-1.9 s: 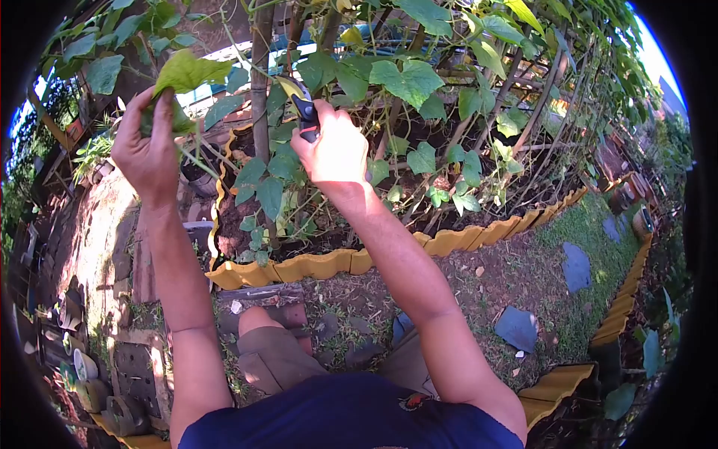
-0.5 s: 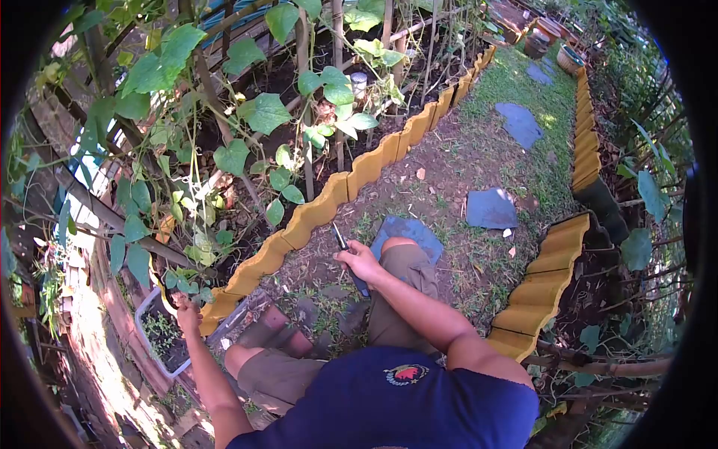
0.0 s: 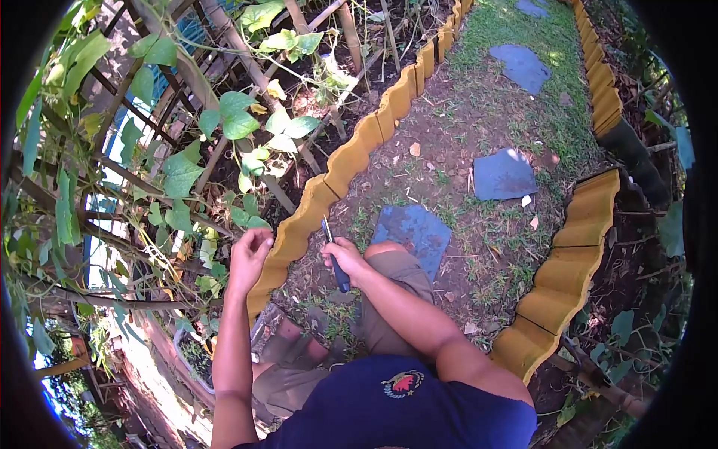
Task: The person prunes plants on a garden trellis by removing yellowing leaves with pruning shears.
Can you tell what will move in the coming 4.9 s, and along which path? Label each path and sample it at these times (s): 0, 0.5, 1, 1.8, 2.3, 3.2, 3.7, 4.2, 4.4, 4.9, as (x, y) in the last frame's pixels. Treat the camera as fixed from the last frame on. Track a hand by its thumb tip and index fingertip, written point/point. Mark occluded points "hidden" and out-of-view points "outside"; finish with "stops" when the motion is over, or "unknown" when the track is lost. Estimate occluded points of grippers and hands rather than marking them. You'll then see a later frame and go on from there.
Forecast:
pruning shears with dark handles: (334, 251) (336, 238) (343, 235) (349, 237) (351, 237) (351, 239) (349, 241) (362, 272) (363, 275) (357, 254)
withered vine with yellow leaves: (273, 92) (275, 89) (263, 99) (218, 175) (233, 204) (262, 229) (215, 153) (413, 222) (363, 185) (309, 312)
left hand: (270, 240)/(268, 233) (275, 105)/(258, 96) (240, 98)/(237, 86) (201, 147)/(196, 151) (224, 179)/(224, 173) (257, 232)/(261, 238) (228, 145)/(227, 139) (396, 228)/(400, 225) (353, 213)/(354, 205) (301, 324)/(302, 319)
right hand: (323, 248)/(323, 247) (327, 234)/(328, 236) (334, 229)/(335, 231) (340, 230)/(339, 228) (342, 230)/(341, 229) (341, 236)/(342, 234) (340, 236)/(339, 233) (337, 249)/(336, 247) (339, 251)/(341, 250) (344, 251)/(348, 251)

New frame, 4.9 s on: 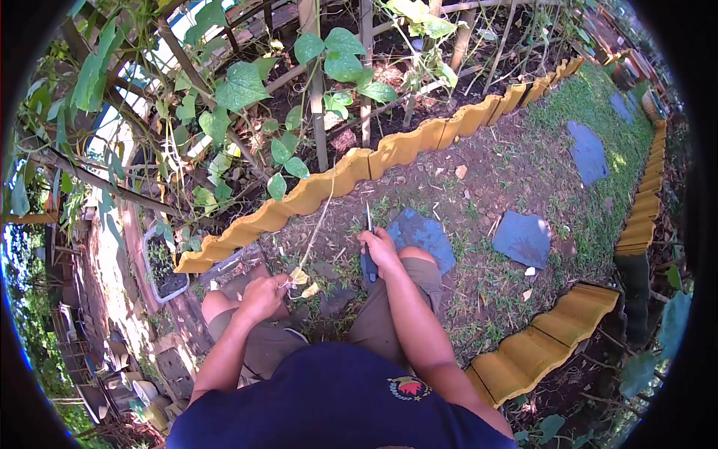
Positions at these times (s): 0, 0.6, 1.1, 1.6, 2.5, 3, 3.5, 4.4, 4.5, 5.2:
pruning shears with dark handles: (369, 244) (359, 245) (349, 247) (353, 245) (350, 246) (350, 244) (344, 238) hidden hidden (395, 15)
withered vine with yellow leaves: (301, 278) (117, 295) (89, 195) hidden hidden hidden hidden hidden hidden hidden
left hand: (286, 286)/(288, 281) (92, 298)/(98, 295) (76, 209)/(77, 207) (160, 220)/(159, 214) (129, 184)/(130, 186) (131, 196)/(134, 201) (214, 283)/(211, 276) (391, 226)/(393, 199) (404, 212)/(405, 174) outside
right hand: (359, 235)/(362, 236) (349, 236)/(353, 237) (340, 238)/(345, 240) (339, 240)/(349, 240) (336, 240)/(347, 242) (337, 240)/(348, 239) (332, 234)/(340, 236) (357, 205)/(355, 209) (369, 200)/(366, 203) (366, 10)/outside

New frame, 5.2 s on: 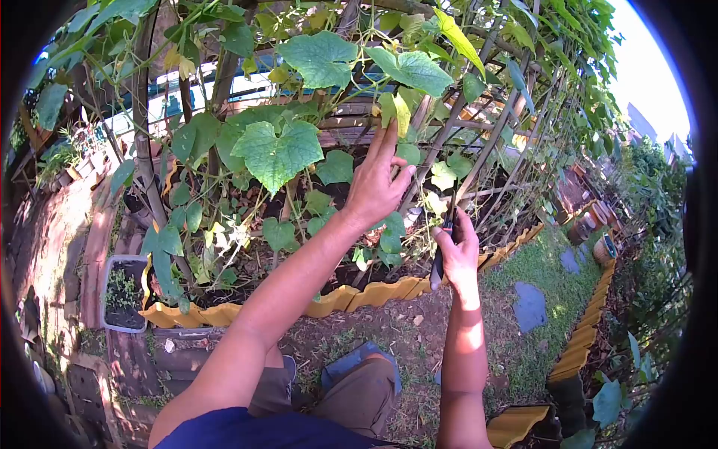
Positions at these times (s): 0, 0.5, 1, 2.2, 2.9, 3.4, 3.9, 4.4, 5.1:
pruning shears with dark handles: (447, 236) (426, 144) (399, 116) (376, 127) (435, 154) (449, 175) (456, 196) (454, 198) (435, 124)
pale yellowing leaf: (395, 111) (392, 144) (385, 151) hidden (353, 219) (344, 188) hidden hidden hidden
left hand: (410, 168)/(391, 115) (393, 191)/(389, 148) (387, 195)/(382, 156) (388, 203)/(385, 166) (368, 221)/(357, 223) (356, 193)/(368, 171) (412, 139)/(412, 91) (403, 131)/(395, 91) (376, 144)/(377, 115)
right hand: (436, 230)/(448, 208) (423, 161)/(435, 130) (389, 128)/(403, 111) (382, 147)/(383, 111) (427, 166)/(445, 145) (440, 189)/(457, 166) (441, 200)/(459, 179) (440, 206)/(459, 185) (427, 142)/(448, 111)

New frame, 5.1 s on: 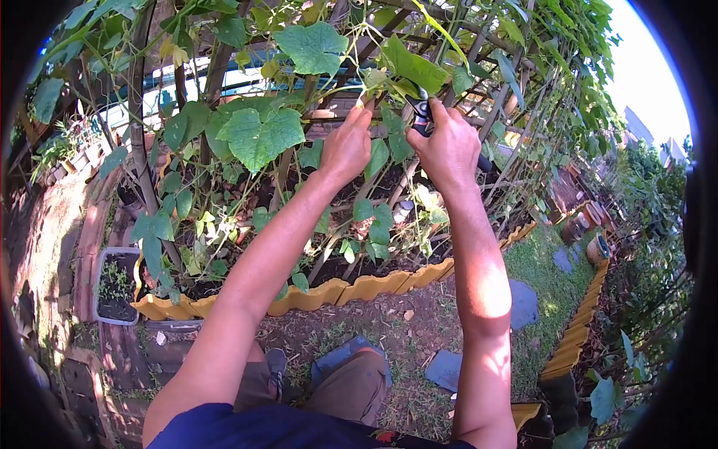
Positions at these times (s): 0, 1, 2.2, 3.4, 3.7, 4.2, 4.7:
pruning shears with dark handles: (423, 114) (388, 127) (372, 106) (423, 237) (388, 289) (368, 317) (356, 348)
pale yellowing leaf: hidden hidden hidden (250, 294) (163, 326) (127, 224) hidden
left hand: (365, 135)/(366, 106) (358, 130)/(363, 106) (351, 135)/(356, 116) (248, 292)/(229, 296) (158, 317)/(155, 309) (122, 204)/(111, 204) (125, 277)/(128, 276)
right hand: (415, 131)/(436, 102) (379, 146)/(401, 126) (364, 115)/(387, 101) (409, 245)/(426, 232) (378, 293)/(384, 289) (359, 319)/(365, 316) (351, 340)/(350, 340)

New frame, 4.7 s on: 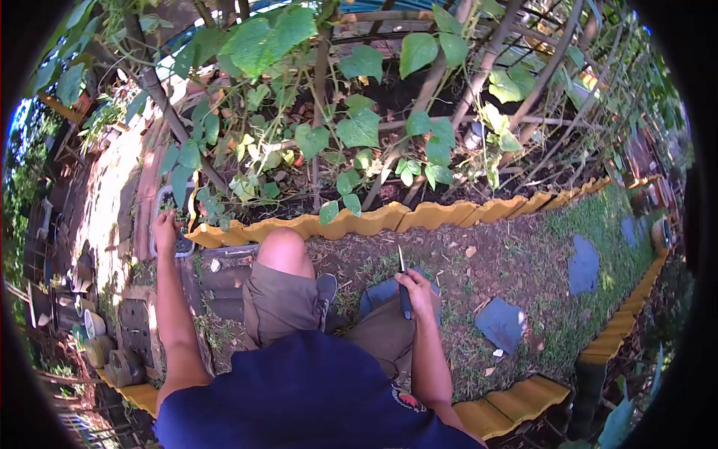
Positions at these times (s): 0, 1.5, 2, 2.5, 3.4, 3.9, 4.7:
pruning shears with dark handles: (404, 283) (395, 296) (384, 307) (351, 350) (590, 402) (675, 192) (643, 80)
left hand: (172, 211)/(175, 210) (323, 251)/(320, 238) (339, 254)/(343, 240) (338, 246)/(339, 234) (602, 227)/(600, 229) (632, 126)/(631, 130) (584, 2)/(580, 2)
right hand: (400, 274)/(399, 273) (398, 283)/(392, 285) (380, 299)/(379, 301) (365, 335)/(354, 332) (582, 415)/(583, 396) (677, 187)/(668, 184) (646, 78)/(638, 77)

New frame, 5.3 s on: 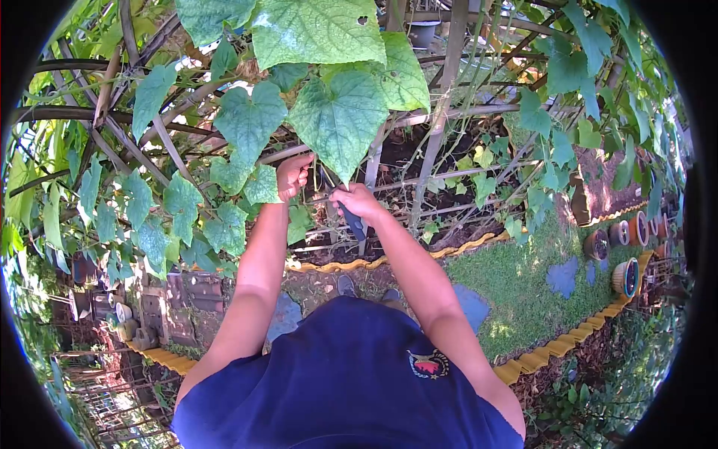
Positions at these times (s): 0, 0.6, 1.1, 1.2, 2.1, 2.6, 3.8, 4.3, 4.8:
pruning shears with dark handles: (346, 204) (344, 200) (354, 211) (363, 221) (416, 288) (422, 298) (404, 328) (405, 309) (436, 248)
thin dried stem: (313, 180) (314, 182) (303, 187) (302, 200) hidden hidden hidden hidden hidden
left hand: (309, 156)/(309, 159) (309, 155)/(306, 158) (300, 185)/(299, 188) (296, 206)/(298, 208) (256, 171)/(262, 172) (318, 269)/(317, 274) (337, 346)/(340, 344) (362, 326)/(363, 295) (436, 158)/(429, 100)
right hand: (331, 195)/(331, 200) (329, 189)/(328, 192) (348, 216)/(351, 205) (358, 229)/(360, 217) (411, 289)/(413, 281) (419, 292)/(418, 288) (395, 324)/(396, 324) (398, 310)/(399, 307) (431, 256)/(428, 237)

